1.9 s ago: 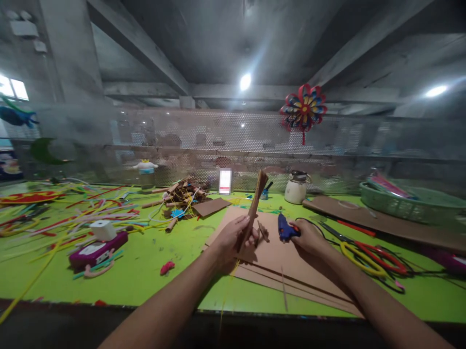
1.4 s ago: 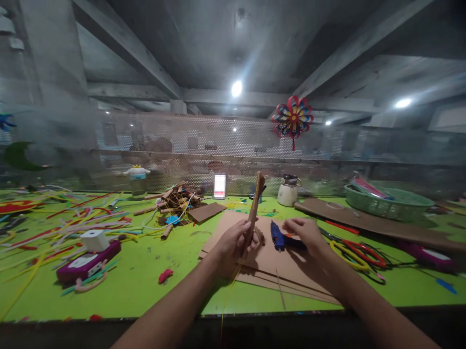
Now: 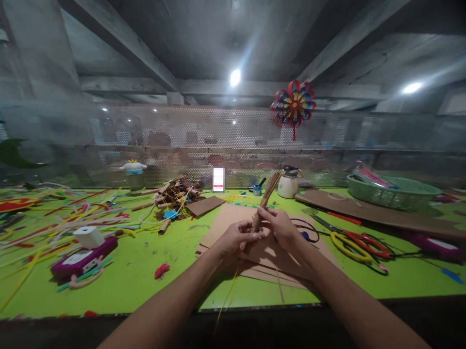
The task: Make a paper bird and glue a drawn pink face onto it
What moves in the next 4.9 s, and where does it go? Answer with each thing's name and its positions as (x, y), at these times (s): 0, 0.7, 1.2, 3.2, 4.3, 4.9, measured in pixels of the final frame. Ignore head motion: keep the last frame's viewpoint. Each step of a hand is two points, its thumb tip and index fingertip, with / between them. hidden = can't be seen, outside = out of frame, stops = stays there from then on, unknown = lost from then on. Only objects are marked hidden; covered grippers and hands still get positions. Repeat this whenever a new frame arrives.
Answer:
brown paper bird body with fan tail: (259, 213) (261, 213) (259, 214) (248, 206) stops
blue hot glue gun: (302, 236) (302, 236) (302, 236) (275, 208) stops
left hand: (265, 235)/(265, 228) (260, 227)/(263, 226) (258, 225)/(260, 227) (251, 216)/(253, 216) stops
right hand: (257, 208)/(260, 224) (262, 204)/(263, 215) (267, 203)/(270, 212) (277, 217)/(276, 230) (278, 225)/(284, 236) (279, 224)/(286, 235)

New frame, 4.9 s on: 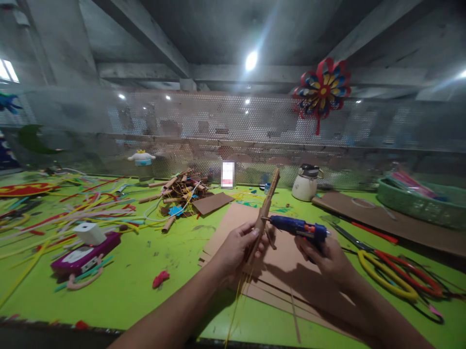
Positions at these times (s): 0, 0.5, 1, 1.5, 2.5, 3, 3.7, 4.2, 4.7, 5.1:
brown paper bird body with fan tail: (263, 217) (261, 218) (252, 215) (245, 213) (261, 222) (263, 222) (261, 223) stops
blue hot glue gun: (300, 229) (301, 229) (306, 223) (318, 258) stops
pleated brown paper wing: hidden hidden (262, 243) (262, 243) (274, 204) (270, 206) (269, 207) (267, 209) stops
right hand: (299, 241)/(307, 254) (303, 241)/(309, 254) (301, 226)/(301, 224) (291, 231)/(288, 233) (270, 214)/(270, 214) (266, 217)/(268, 218) (265, 219)/(267, 222) (262, 221)/(265, 227) stops

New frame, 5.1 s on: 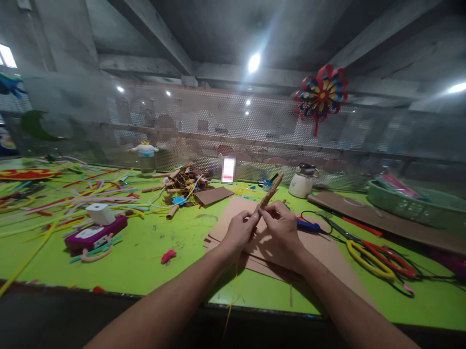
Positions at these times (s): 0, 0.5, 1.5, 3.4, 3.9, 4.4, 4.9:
brown paper bird body with fan tail: (258, 210) (259, 210) (263, 210) (248, 203) (249, 202) (250, 203) (255, 201)
blue hot glue gun: (305, 225) (305, 225) (305, 225) (305, 225) (305, 225) (305, 225) (295, 218)
pleated brown paper wing: (265, 199) (266, 200) (262, 198) (241, 195) (241, 195) (243, 195) (249, 192)
pleated brown paper wing: (271, 225) (271, 225) (271, 225) hidden (266, 205) (265, 226) (265, 226)
left hand: (260, 214)/(257, 223) (260, 215)/(259, 225) (258, 213)/(264, 224) (248, 211)/(254, 216) (250, 212)/(254, 218) (251, 213)/(253, 220) (259, 212)/(258, 220)
right hand: (262, 210)/(264, 216) (262, 210)/(263, 216) (273, 200)/(277, 211) unknown

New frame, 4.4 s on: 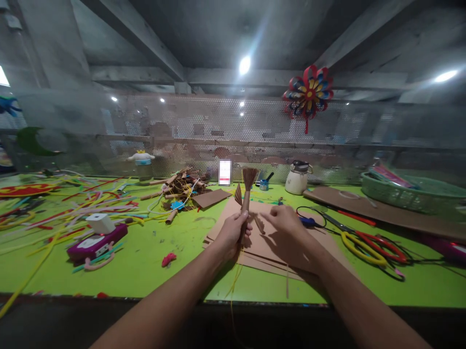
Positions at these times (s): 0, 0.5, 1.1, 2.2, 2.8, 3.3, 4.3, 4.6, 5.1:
brown paper bird body with fan tail: (245, 203) (250, 200) (245, 199) (252, 201) (251, 201) (252, 202) (253, 204) (255, 205) (254, 201)
blue hot glue gun: (304, 220) (287, 214) (301, 192) (284, 190) (285, 190) (285, 193) (286, 196) (287, 197) (294, 197)
pleated brown paper wing: (238, 195) (243, 192) (238, 190) (247, 191) (246, 191) (247, 191) (249, 193) (252, 193) (245, 191)
left hand: (247, 212)/(250, 219) (254, 210)/(254, 219) (248, 208)/(248, 218) (253, 207)/(260, 215) stops
right hand: (267, 215)/(273, 222) (298, 225)/(290, 217) (298, 204)/(297, 207) (291, 207)/(283, 217) (290, 205)/(284, 216) (291, 207)/(284, 216) (290, 208)/(283, 216) (290, 207)/(284, 214) (296, 205)/(290, 215)

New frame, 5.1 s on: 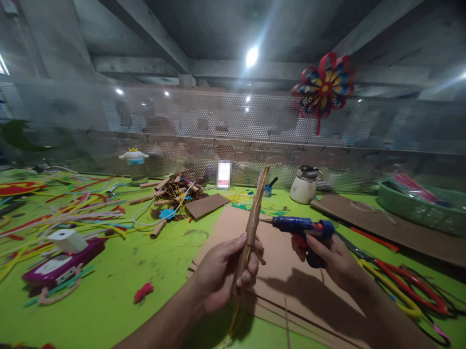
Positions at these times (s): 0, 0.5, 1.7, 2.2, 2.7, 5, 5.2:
brown paper bird body with fan tail: (252, 228) (242, 223) (247, 221) (247, 219) (254, 225) stops
blue hot glue gun: (306, 230) (296, 224) (319, 250) stops
pleated brown paper wing: (260, 255) (260, 255) (257, 226) (268, 229) (286, 219) (280, 225) (281, 225)
left hand: (249, 237)/(259, 250) (244, 231)/(249, 236) (256, 241)/(250, 244) (259, 243)/(256, 238) (261, 248)/(259, 245) (267, 253)/(264, 248) (267, 252)/(264, 247)
right hand: (307, 237)/(298, 246) (298, 234)/(295, 226) (250, 239)/(256, 249) (263, 243)/(258, 232) (280, 224)/(278, 225) (271, 229)/(270, 230) (271, 229)/(270, 231)

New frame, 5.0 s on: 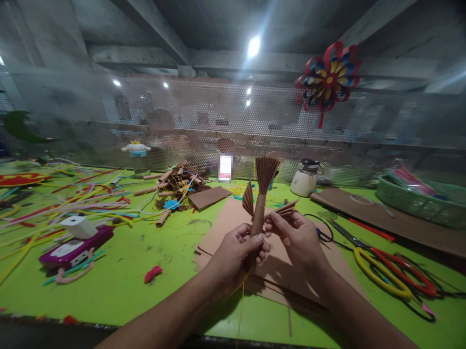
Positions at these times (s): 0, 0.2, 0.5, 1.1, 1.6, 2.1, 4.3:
brown paper bird body with fan tail: (258, 215) (258, 215) (257, 215) (253, 213) (255, 214) (254, 215) (229, 213)
pleated brown paper wing: (248, 199) (248, 199) (247, 199) (244, 198) (246, 199) (244, 199) (224, 207)
pleated brown paper wing: (282, 210) (283, 210) (279, 209) (270, 202) (273, 205) (270, 203) (239, 210)
left hand: (269, 237)/(266, 234) (269, 236)/(266, 233) (268, 235)/(263, 233) (264, 233)/(260, 232) (265, 235)/(261, 234) (264, 235)/(259, 234) (233, 219)/(225, 230)
right hand: (272, 216)/(272, 217) (273, 216)/(272, 218) (272, 216)/(270, 217) (264, 221)/(265, 228) (262, 221)/(263, 229) (266, 224)/(262, 224) (261, 225)/(261, 233)

